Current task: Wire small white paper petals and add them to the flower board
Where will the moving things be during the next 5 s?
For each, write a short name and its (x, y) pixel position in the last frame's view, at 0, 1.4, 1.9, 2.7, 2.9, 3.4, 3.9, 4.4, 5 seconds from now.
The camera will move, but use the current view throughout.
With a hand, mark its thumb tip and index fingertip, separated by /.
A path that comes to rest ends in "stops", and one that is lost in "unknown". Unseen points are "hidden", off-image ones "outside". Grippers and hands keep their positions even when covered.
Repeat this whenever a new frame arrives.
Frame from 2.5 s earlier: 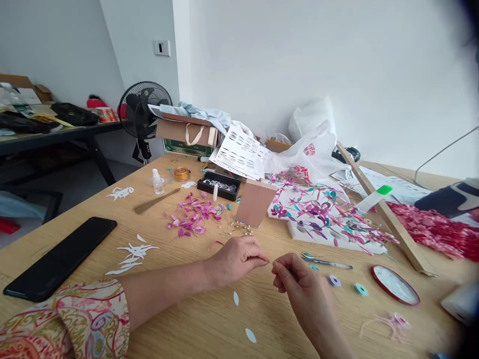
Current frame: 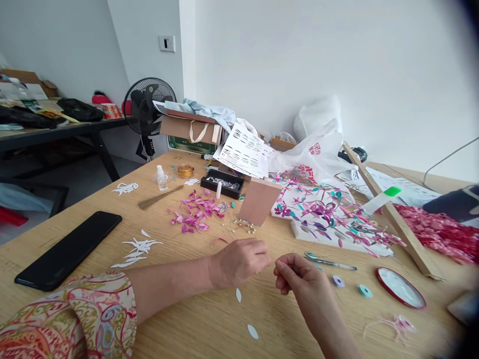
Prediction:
left hand: (267, 264)/(269, 272) (269, 257)/(267, 260) (269, 263)/(268, 270) (271, 264)/(268, 266) (269, 262)/(268, 269) (271, 259)/(272, 262) (272, 257)/(266, 258) (272, 268)/(270, 270) (269, 256)/(266, 259)
right hand: (276, 258)/(278, 272) (278, 273)/(267, 260) (277, 262)/(277, 272) (284, 269)/(274, 271) (277, 261)/(278, 272) (277, 261)/(278, 271) (294, 257)/(292, 259) (285, 273)/(272, 273) (282, 268)/(276, 256)

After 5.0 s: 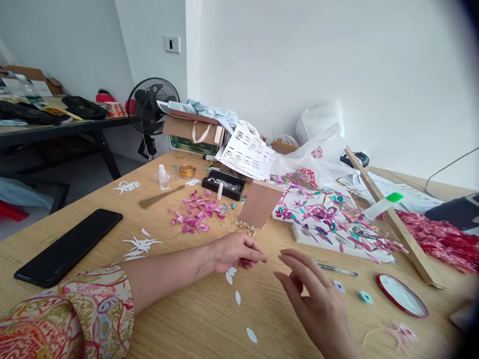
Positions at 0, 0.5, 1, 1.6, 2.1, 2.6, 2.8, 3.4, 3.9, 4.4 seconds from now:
left hand: (270, 259)/(266, 262) (271, 269)/(268, 272) (270, 264)/(267, 267) (266, 268)/(268, 276) (269, 268)/(267, 269) (265, 268)/(267, 277) (270, 262)/(267, 265) (271, 272)/(269, 275) (269, 266)/(268, 269) (267, 269)/(265, 276)
right hand: (283, 271)/(277, 258) (280, 268)/(276, 276) (282, 274)/(273, 261) (275, 265)/(278, 281) (279, 274)/(269, 265) (276, 265)/(281, 283) (279, 270)/(279, 250) (281, 269)/(280, 283) (283, 274)/(274, 263) (281, 267)/(283, 283)

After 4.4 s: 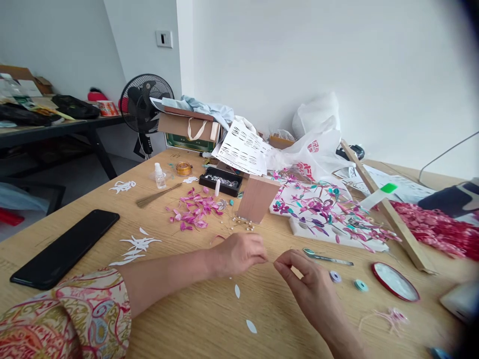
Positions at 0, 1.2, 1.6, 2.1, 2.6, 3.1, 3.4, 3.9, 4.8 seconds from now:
right hand: (278, 260)/(281, 275) (277, 268)/(269, 270) (272, 259)/(275, 274) (276, 266)/(268, 262) (274, 259)/(277, 272) (276, 266)/(268, 269) (275, 260)/(280, 277) (277, 267)/(268, 266) (276, 261)/(274, 258)

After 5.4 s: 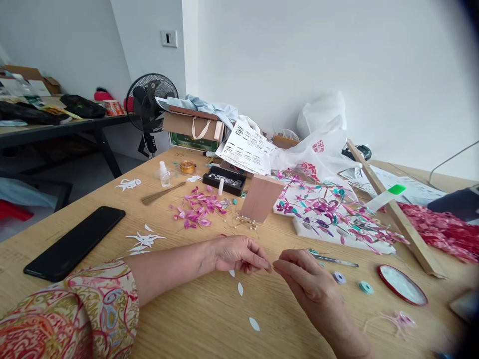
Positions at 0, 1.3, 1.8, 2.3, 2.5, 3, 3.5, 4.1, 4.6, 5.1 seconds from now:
thin wire with pink thread: (272, 268) (274, 263) (272, 266) (272, 256) (270, 262) (274, 263) (273, 259) (273, 265) (273, 259) (274, 266)
left hand: (271, 268)/(269, 269) (267, 262)/(263, 272) (273, 267)/(267, 266) (265, 255)/(263, 263) (271, 263)/(265, 263) (268, 262)/(264, 270) (272, 259)/(273, 262) (275, 266)/(271, 266) (269, 258)/(265, 265) (276, 267)/(271, 267)
right hand: (284, 265)/(273, 270) (277, 260)/(281, 275) (280, 266)/(272, 266) (278, 260)/(279, 265) (285, 264)/(277, 258) (279, 263)/(283, 277) (277, 258)/(280, 272) (282, 267)/(272, 267) (277, 256)/(278, 267) (282, 266)/(275, 271)

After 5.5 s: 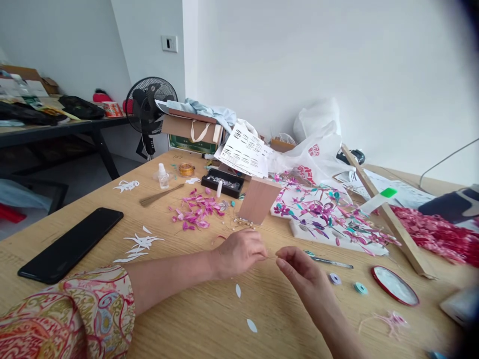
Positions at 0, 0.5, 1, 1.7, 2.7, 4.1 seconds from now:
thin wire with pink thread: (272, 256) (270, 266) (270, 262) (271, 266) (272, 262) (271, 269)
left hand: (266, 257)/(263, 263) (269, 267)/(266, 271) (268, 262)/(271, 265) (273, 268)/(269, 267) (265, 263)/(262, 270) (274, 270)/(267, 269)
right hand: (278, 259)/(278, 263) (277, 265)/(275, 276) (274, 260)/(276, 272) (278, 266)/(273, 271) (273, 261)/(279, 275) (278, 267)/(273, 274)

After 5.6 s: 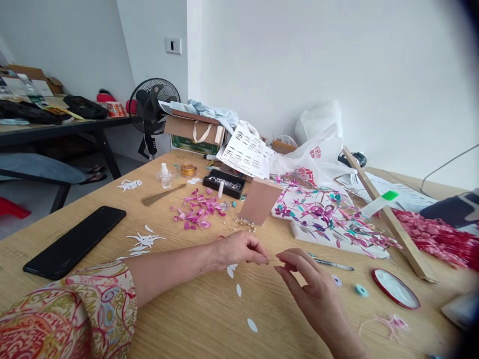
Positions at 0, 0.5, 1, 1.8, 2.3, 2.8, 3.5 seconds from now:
left hand: (272, 264)/(267, 263) (268, 265)/(261, 272) (271, 264)/(267, 264) (265, 255)/(261, 261) (272, 264)/(268, 266) (267, 265)/(261, 267) (268, 265)/(261, 267)
right hand: (281, 265)/(277, 260) (272, 266)/(278, 278) (284, 265)/(280, 262) (286, 254)/(286, 269) (278, 265)/(274, 271) (275, 263)/(281, 278) (274, 264)/(277, 276)

